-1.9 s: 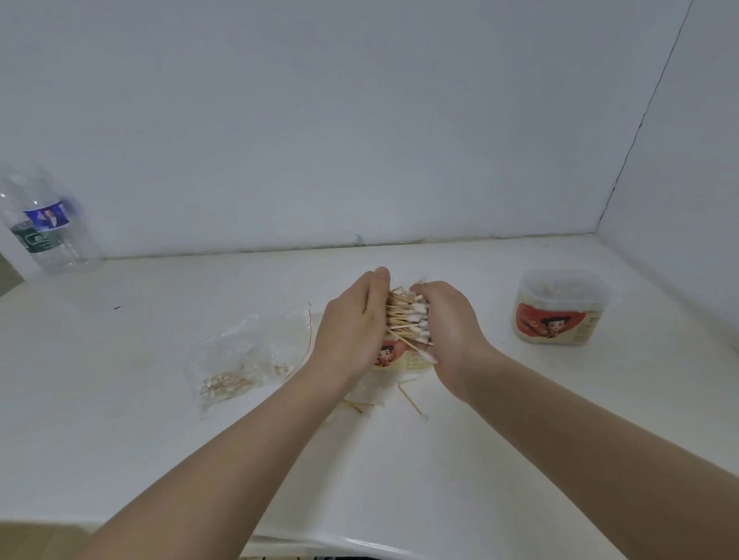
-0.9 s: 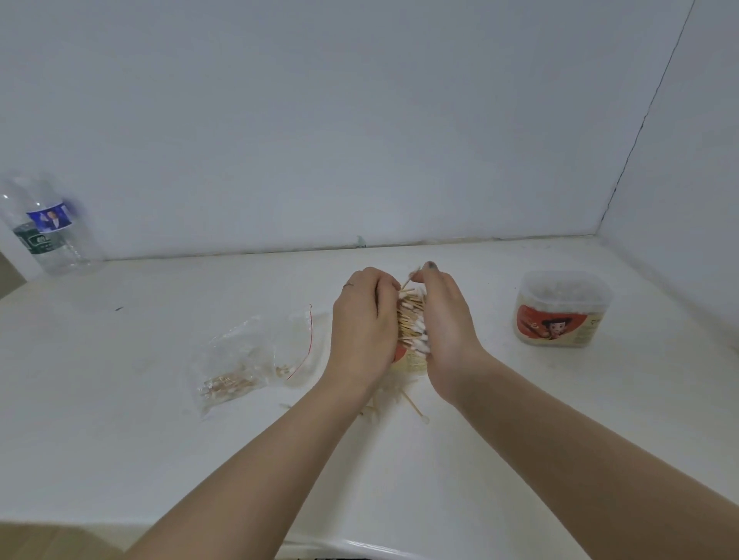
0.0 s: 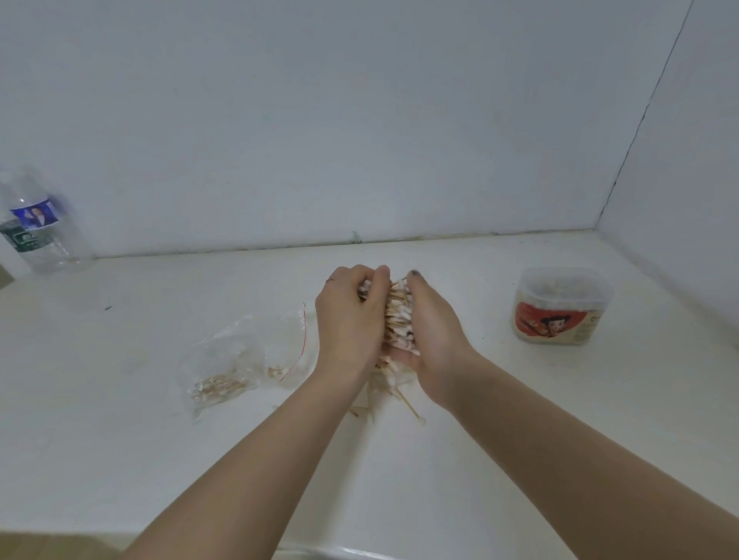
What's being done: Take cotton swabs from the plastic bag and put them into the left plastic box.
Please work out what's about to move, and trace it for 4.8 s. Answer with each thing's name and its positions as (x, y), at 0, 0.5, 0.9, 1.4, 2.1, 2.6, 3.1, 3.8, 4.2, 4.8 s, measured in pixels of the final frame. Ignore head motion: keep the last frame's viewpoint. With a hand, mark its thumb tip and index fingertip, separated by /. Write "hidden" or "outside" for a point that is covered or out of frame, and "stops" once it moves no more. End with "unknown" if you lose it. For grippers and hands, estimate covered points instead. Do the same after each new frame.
thick bundle of cotton swabs: (397, 313) (409, 301) (415, 299) (425, 301) (419, 292) (418, 285) (412, 274) (414, 277) (410, 273) (420, 288)
left hand: (380, 266)/(390, 290) (421, 277)/(414, 279) (392, 262)/(389, 247) (418, 250)/(414, 280) (402, 259)/(407, 297) (383, 256)/(391, 289) (389, 269)/(417, 279) (387, 263)/(410, 286) (381, 259)/(394, 288) (397, 258)/(412, 285)
right hand: (407, 276)/(381, 291) (424, 279)/(409, 280) (422, 277)/(420, 281) (423, 275)/(431, 279) (437, 275)/(416, 275) (444, 261)/(429, 266) (458, 272)/(455, 277) (430, 264)/(388, 257) (385, 270)/(431, 220) (428, 232)/(420, 227)

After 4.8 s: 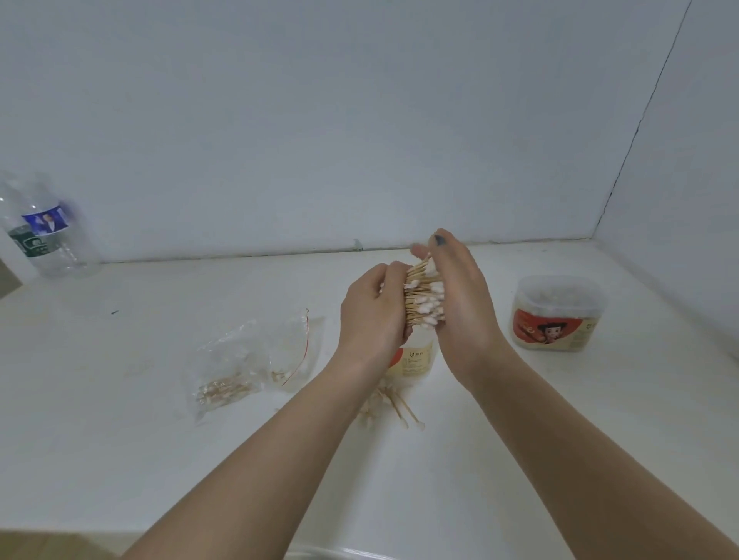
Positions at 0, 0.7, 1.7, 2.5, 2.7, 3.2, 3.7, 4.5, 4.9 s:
thick bundle of cotton swabs: (419, 294) (408, 284) (383, 263) (374, 263) (377, 264) (404, 278) (406, 285) stops
left hand: (397, 265)/(412, 291) (386, 270)/(399, 292) (363, 239)/(376, 263) (353, 240)/(354, 257) (354, 242)/(357, 261) (386, 324)/(379, 306) (397, 358)/(382, 312) (397, 355)/(377, 321) (391, 348)/(368, 329)
right hand: (426, 240)/(419, 235) (429, 261)/(407, 264) (393, 229)/(395, 260) (373, 237)/(374, 252) (377, 241)/(383, 257) (402, 250)/(410, 268) (400, 257)/(411, 276) (406, 259)/(416, 278) (408, 259)/(418, 277)

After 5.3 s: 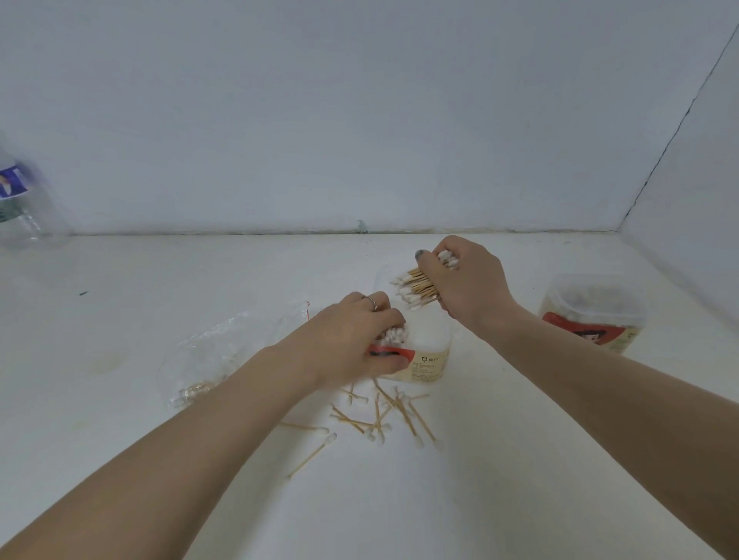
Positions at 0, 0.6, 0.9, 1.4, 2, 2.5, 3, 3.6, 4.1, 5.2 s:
thick bundle of cotton swabs: (425, 281) (416, 281) (422, 277) (427, 280) (419, 282) (399, 285) (386, 299) (375, 314) (393, 306) (401, 313)
left hand: (410, 358)/(405, 327) (408, 357)/(386, 332) (410, 354)/(373, 337) (409, 355)/(383, 327) (410, 352)/(392, 294) (404, 349)/(378, 298) (403, 347)/(375, 287) (407, 343)/(366, 292) (411, 338)/(375, 282) (391, 286)/(403, 295)
right hand: (421, 248)/(431, 270) (411, 250)/(423, 269) (418, 245)/(430, 265) (423, 247)/(435, 266) (413, 251)/(425, 268) (388, 258)/(404, 270) (387, 271)/(387, 278) (370, 283)/(374, 299) (414, 242)/(387, 263) (425, 304)/(409, 299)

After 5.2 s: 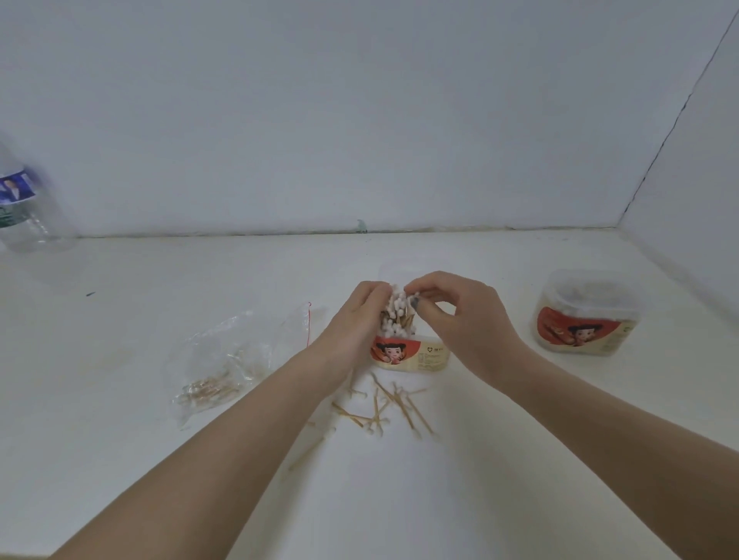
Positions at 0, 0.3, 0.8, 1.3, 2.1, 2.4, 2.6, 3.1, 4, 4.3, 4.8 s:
left hand: (388, 283)/(401, 292) (391, 288)/(410, 300) (400, 294)/(406, 291) (399, 292)/(403, 291) (402, 281)/(402, 291) (394, 298)/(400, 293) (399, 281)/(405, 290) (408, 285)/(407, 291) (416, 309)/(406, 295) (407, 286)/(401, 281) (224, 291)/(223, 281)
right hand: (421, 301)/(405, 295) (421, 293)/(409, 288) (415, 306)/(407, 304) (417, 349)/(406, 316) (411, 335)/(403, 294) (408, 332)/(402, 295) (411, 303)/(405, 263) (426, 300)/(404, 303) (440, 316)/(421, 299) (436, 302)/(417, 285) (338, 354)/(318, 356)

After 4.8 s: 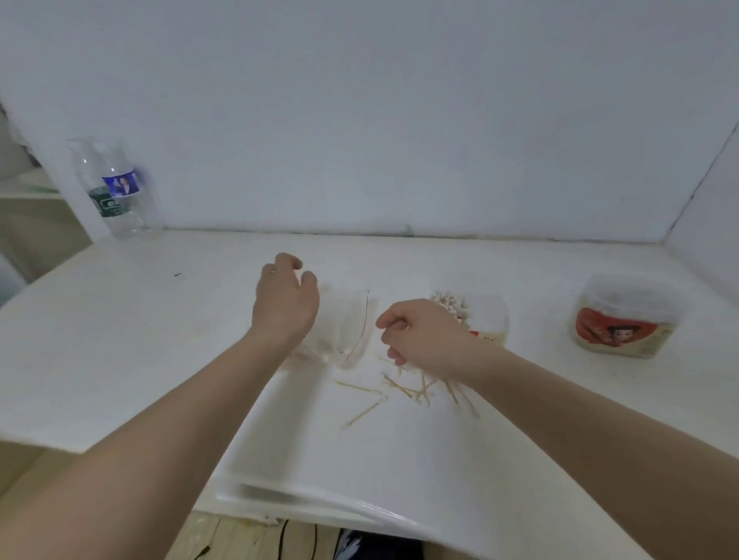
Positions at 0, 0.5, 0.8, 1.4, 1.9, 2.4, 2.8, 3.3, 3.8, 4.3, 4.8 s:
clear plastic zip bag: (324, 331) (307, 338) (327, 334) (381, 339) (417, 346) (414, 344) (403, 340) (340, 313) (315, 314) stops
small loose bunch of cotton swabs: (285, 352) (285, 354) (303, 343) (354, 331) (413, 342) (404, 347) (414, 347) (443, 340) (485, 296) (500, 279) (517, 257)
left hand: (302, 270)/(299, 264) (269, 331)/(272, 341) (298, 310)/(300, 314) (346, 307)/(357, 311) (369, 299)/(385, 302) (372, 273)/(370, 287) (354, 272)/(354, 288) (279, 279)/(288, 288) (411, 257)/(389, 239) (469, 238)/(518, 267) (489, 226)/(516, 254)
right hand: (395, 329)/(376, 331) (365, 343)/(328, 348) (353, 336)/(328, 317) (380, 339)/(377, 353) (404, 320)/(400, 316) (393, 328)/(389, 321) (395, 329)/(383, 325) (421, 321)/(405, 330) (471, 269)/(460, 270) (484, 267)/(465, 271) (497, 243)/(490, 266)

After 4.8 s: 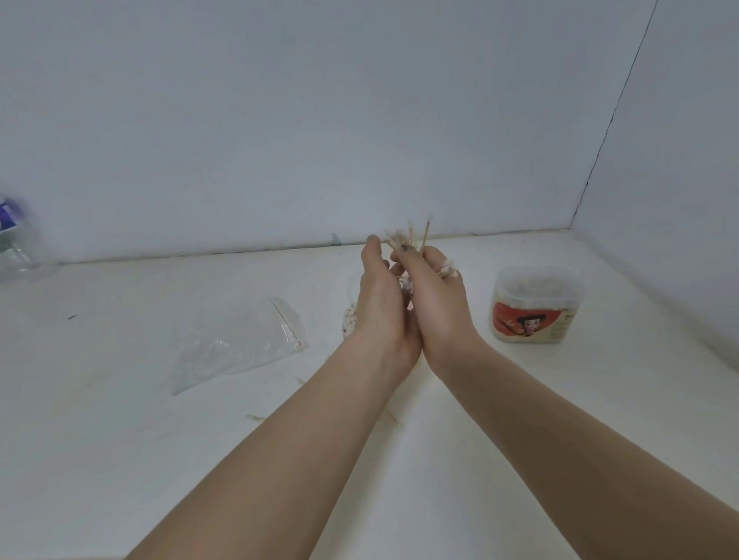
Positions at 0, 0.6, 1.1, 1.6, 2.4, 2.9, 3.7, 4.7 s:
small loose bunch of cotton swabs: (412, 267) (443, 264) (454, 261) (432, 264) (437, 269) (431, 259) (422, 267) (421, 265)
left hand: (385, 236)/(417, 261) (405, 246)/(419, 267) (382, 256)/(385, 263) (418, 299)/(399, 283) (405, 286)/(394, 291) (431, 281)/(417, 310) (412, 256)/(407, 285) (405, 272)/(407, 284)
right hand: (397, 252)/(393, 276) (425, 247)/(408, 258) (440, 246)/(434, 256) (414, 249)/(410, 262) (421, 256)/(414, 266) (421, 245)/(420, 256) (413, 247)/(384, 260) (407, 228)/(403, 240)

